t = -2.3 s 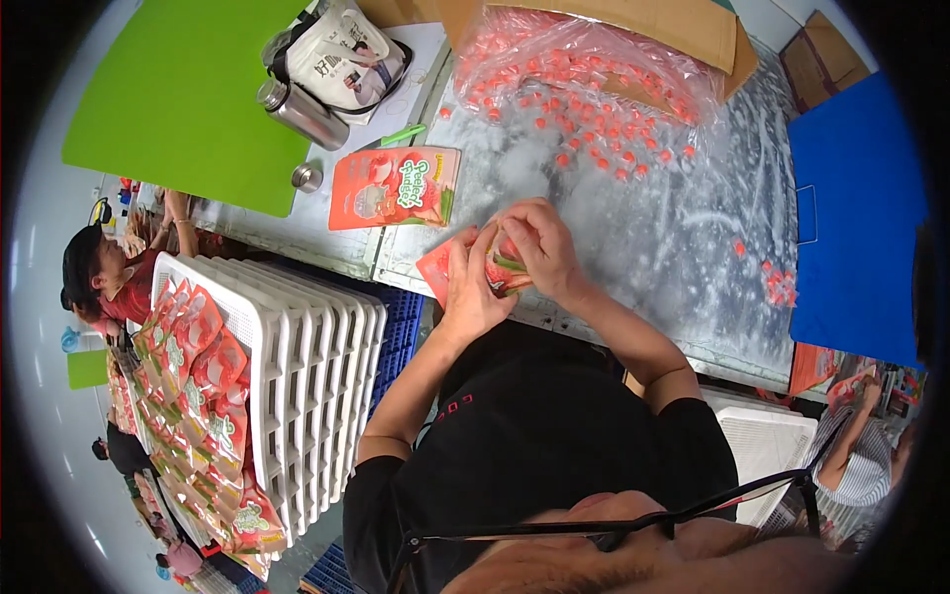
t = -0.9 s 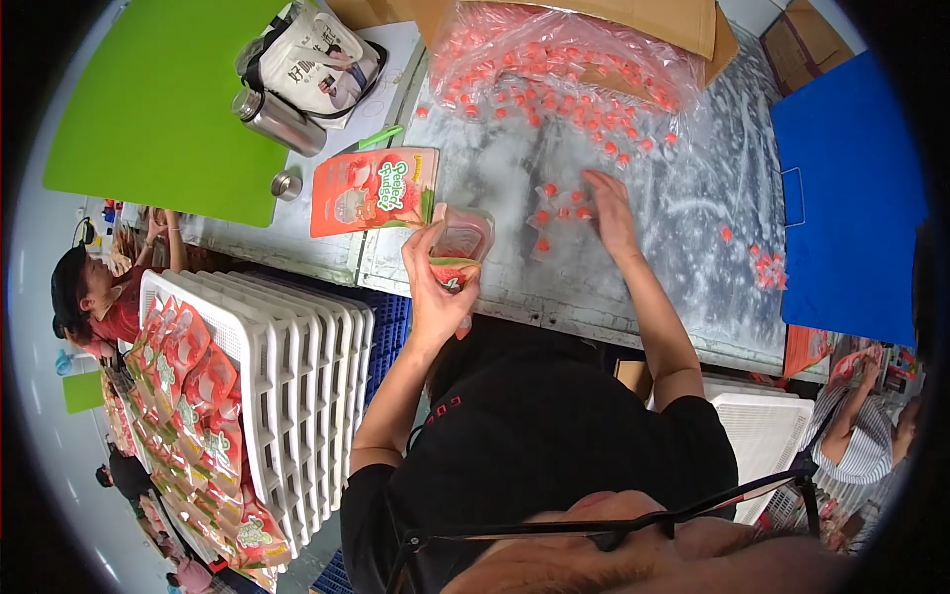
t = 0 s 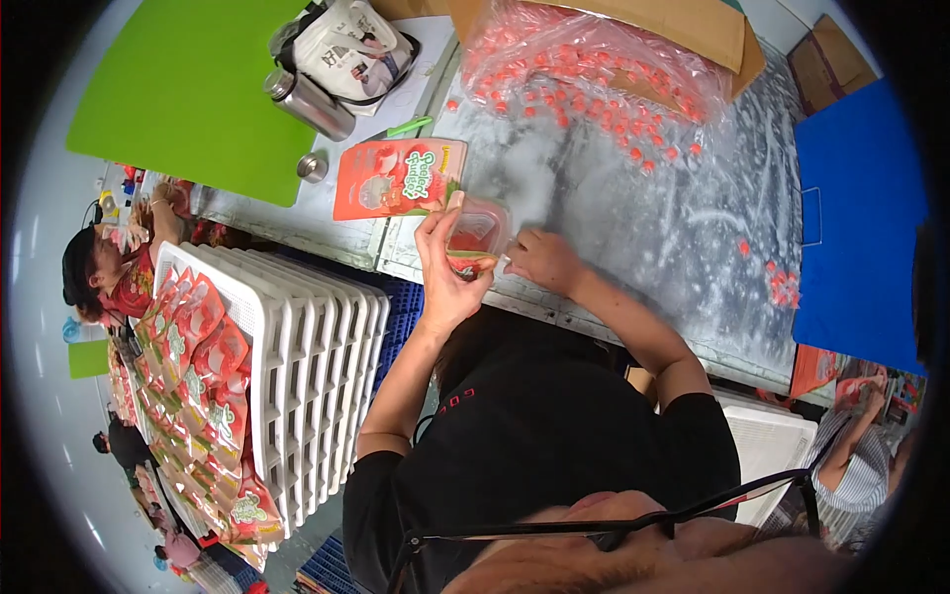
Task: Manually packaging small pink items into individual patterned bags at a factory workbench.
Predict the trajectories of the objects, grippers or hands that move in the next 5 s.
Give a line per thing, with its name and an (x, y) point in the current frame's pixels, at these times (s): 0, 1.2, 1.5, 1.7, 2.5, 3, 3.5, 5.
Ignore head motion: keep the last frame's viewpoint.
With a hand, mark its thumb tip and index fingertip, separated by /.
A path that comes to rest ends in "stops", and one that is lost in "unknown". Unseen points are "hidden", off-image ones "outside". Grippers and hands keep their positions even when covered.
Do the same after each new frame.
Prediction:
red patterned candy pouch: (472, 245) (495, 235) (497, 242) (477, 241) (457, 246) (461, 245) (502, 240) (497, 206)
handful of pink wrapped candies: hidden hidden (636, 139) (603, 175) (582, 219) (526, 230) hidden hidden
left hand: (486, 264)/(457, 210) (514, 257)/(476, 205) (513, 260)/(478, 205) (499, 264)/(464, 211) (478, 263)/(440, 220) (482, 266)/(443, 215) (516, 265)/(481, 208) (528, 243)/(447, 178)
right hand: (513, 264)/(515, 249) (569, 172)/(560, 149) (605, 153)/(614, 129) (615, 171)/(609, 151) (577, 232)/(582, 194) (519, 261)/(512, 233) (552, 210)/(552, 197) (538, 224)/(534, 207)

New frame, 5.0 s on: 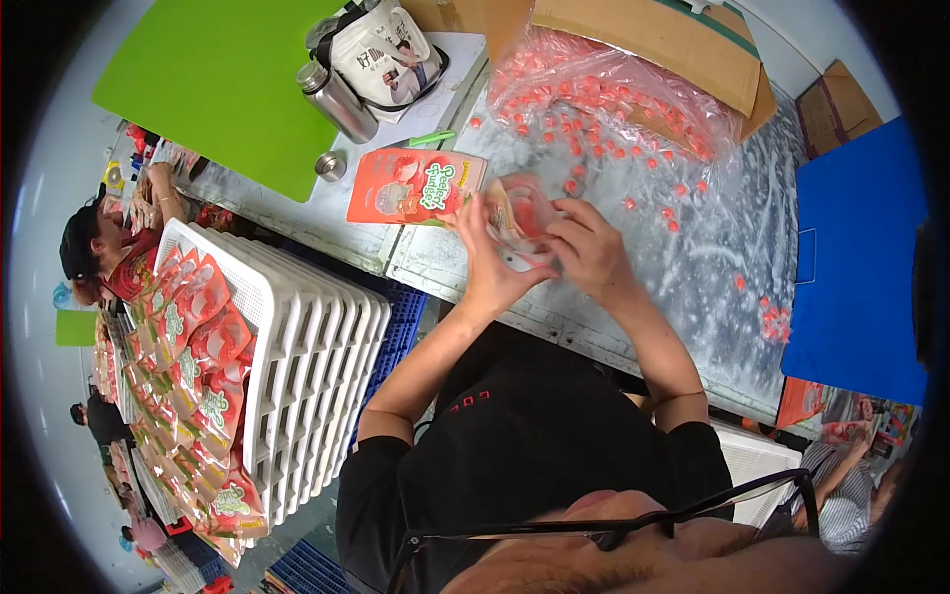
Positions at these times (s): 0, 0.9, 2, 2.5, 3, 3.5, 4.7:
red patterned candy pouch: (518, 223) (525, 250) (519, 268) (515, 272) (515, 279) (514, 277) (207, 275)
left hand: (541, 261)/(473, 191) (524, 267)/(517, 239) (497, 243)/(503, 226) (495, 240)/(505, 229) (488, 234)/(502, 235) (553, 300)/(529, 250) (172, 335)/(186, 316)
right hand: (555, 244)/(553, 226) (559, 267)/(555, 244) (547, 235)/(543, 235) (539, 239)/(533, 234) (532, 242)/(526, 237) (535, 238)/(528, 234) (498, 197)/(480, 192)

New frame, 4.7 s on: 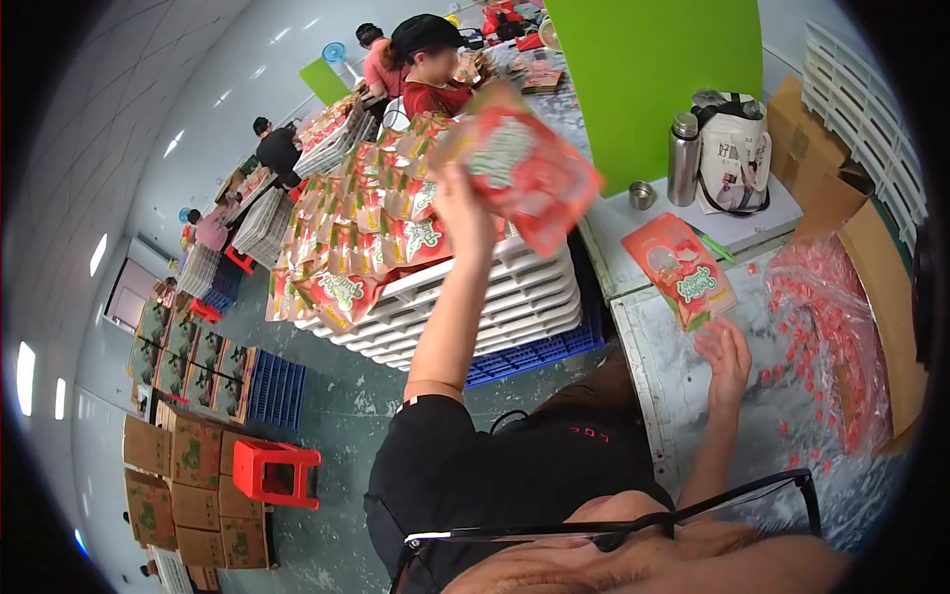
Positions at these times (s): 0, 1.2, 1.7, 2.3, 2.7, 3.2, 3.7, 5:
red patterned candy pouch: (520, 166) (468, 212) stops
red patterned candy pouch: (678, 267) (678, 267) (678, 267) (684, 269) (684, 280) (696, 312) (680, 372) (652, 373)
left hand: (455, 167)/(475, 170) (619, 209)/(620, 193) (695, 310)/(687, 302) (699, 306)/(688, 304) (700, 307)/(693, 308) (713, 365)/(706, 358) (662, 382)/(707, 359) (643, 377)/(668, 357)
right hand: (726, 332)/(719, 317) (705, 373)/(704, 370) (705, 380)/(703, 376) (700, 329)/(706, 308) (677, 331)/(684, 325) (660, 365)/(672, 334) (699, 382)/(697, 372) (762, 435)/(775, 421)

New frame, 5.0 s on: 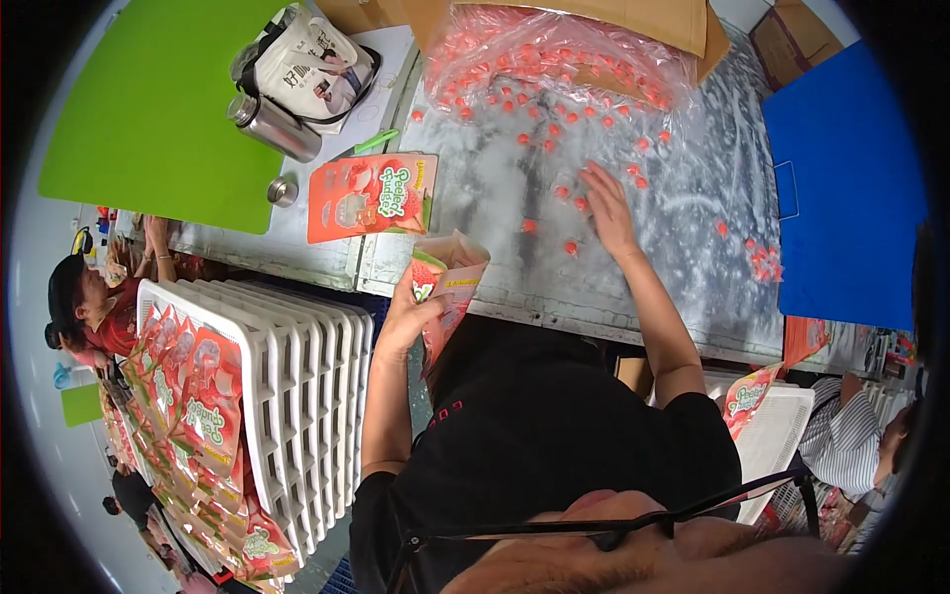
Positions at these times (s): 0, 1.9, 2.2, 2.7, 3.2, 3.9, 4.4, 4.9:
red patterned candy pouch: (444, 293) (473, 253) (499, 242) (483, 244) (475, 254) (457, 266) stops
handful of pink wrapped candies: (572, 211) (519, 219) hidden hidden hidden hidden hidden hidden
handful of pink wrapped candies: hidden hidden hidden hidden (537, 142) (580, 208) (578, 209) (595, 225)
left hand: (443, 302)/(438, 264) (498, 277)/(486, 213) (518, 270)/(496, 208) (490, 264)/(463, 208) (483, 273)/(458, 220) (468, 278)/(444, 229) stops
right hand: (585, 193)/(580, 172) (512, 201)/(514, 202) (544, 171)/(520, 181) (603, 151)/(628, 120) (531, 167)/(528, 135) (614, 200)/(611, 175) (571, 237)/(565, 201) (611, 221)/(612, 186)

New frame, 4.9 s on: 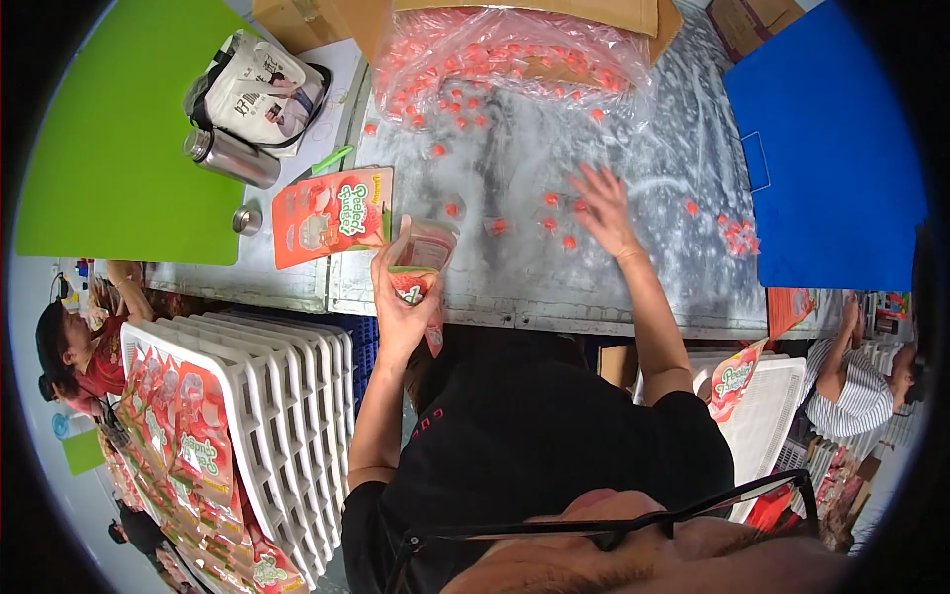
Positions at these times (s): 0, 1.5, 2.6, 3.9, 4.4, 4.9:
red patterned candy pouch: (420, 275) (416, 277) (429, 249) (386, 290) (387, 288) (396, 281)
handful of pink wrapped candies: hidden hidden (444, 114) (444, 114) (454, 210) (475, 216)
left hand: (435, 285)/(403, 241) (430, 285)/(397, 240) (450, 267)/(405, 221) (405, 293)/(363, 263) (408, 291)/(366, 259) (415, 287)/(376, 250)
right hand: (576, 213)/(573, 177) (552, 218)/(548, 208) (454, 183)/(444, 175) (500, 215)/(497, 175) (464, 231)/(454, 199) (501, 220)/(489, 189)

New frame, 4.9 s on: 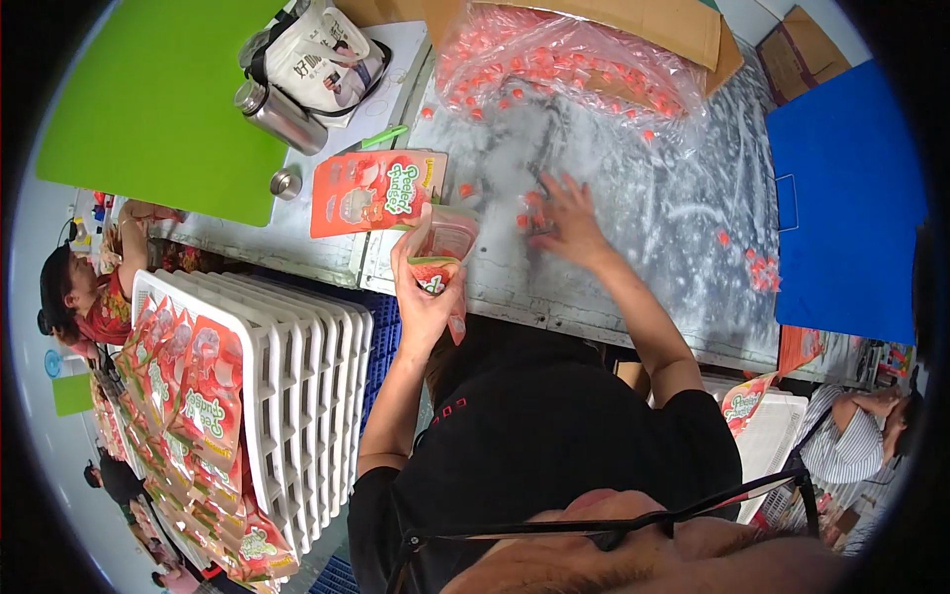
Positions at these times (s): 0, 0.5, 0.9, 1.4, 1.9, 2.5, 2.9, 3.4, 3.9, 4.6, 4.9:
red patterned candy pouch: (439, 266) (482, 247) (495, 231) (493, 233) (499, 273) (509, 270) (499, 279) (504, 272) (485, 269) (469, 272) (434, 267)
handful of pink wrapped candies: (531, 214) (571, 202) hidden hidden hidden hidden hidden hidden hidden hidden hidden
left hand: (457, 275)/(424, 232) (494, 269)/(470, 213) (514, 260)/(484, 200) (524, 279)/(442, 213) (514, 307)/(511, 234) (501, 270)/(502, 254) (470, 248)/(481, 241) (494, 256)/(466, 227) (530, 290)/(497, 236) (433, 238)/(449, 232) (375, 234)/(397, 228)
right hand: (545, 223)/(538, 191) (565, 184)/(559, 184) (545, 181)/(526, 167) (534, 261)/(523, 245) (526, 306)/(539, 294) (535, 254)/(531, 230) (523, 244)/(522, 237) (519, 231)/(512, 227) (503, 223)/(497, 216) (481, 223)/(476, 221) (452, 191)/(436, 186)

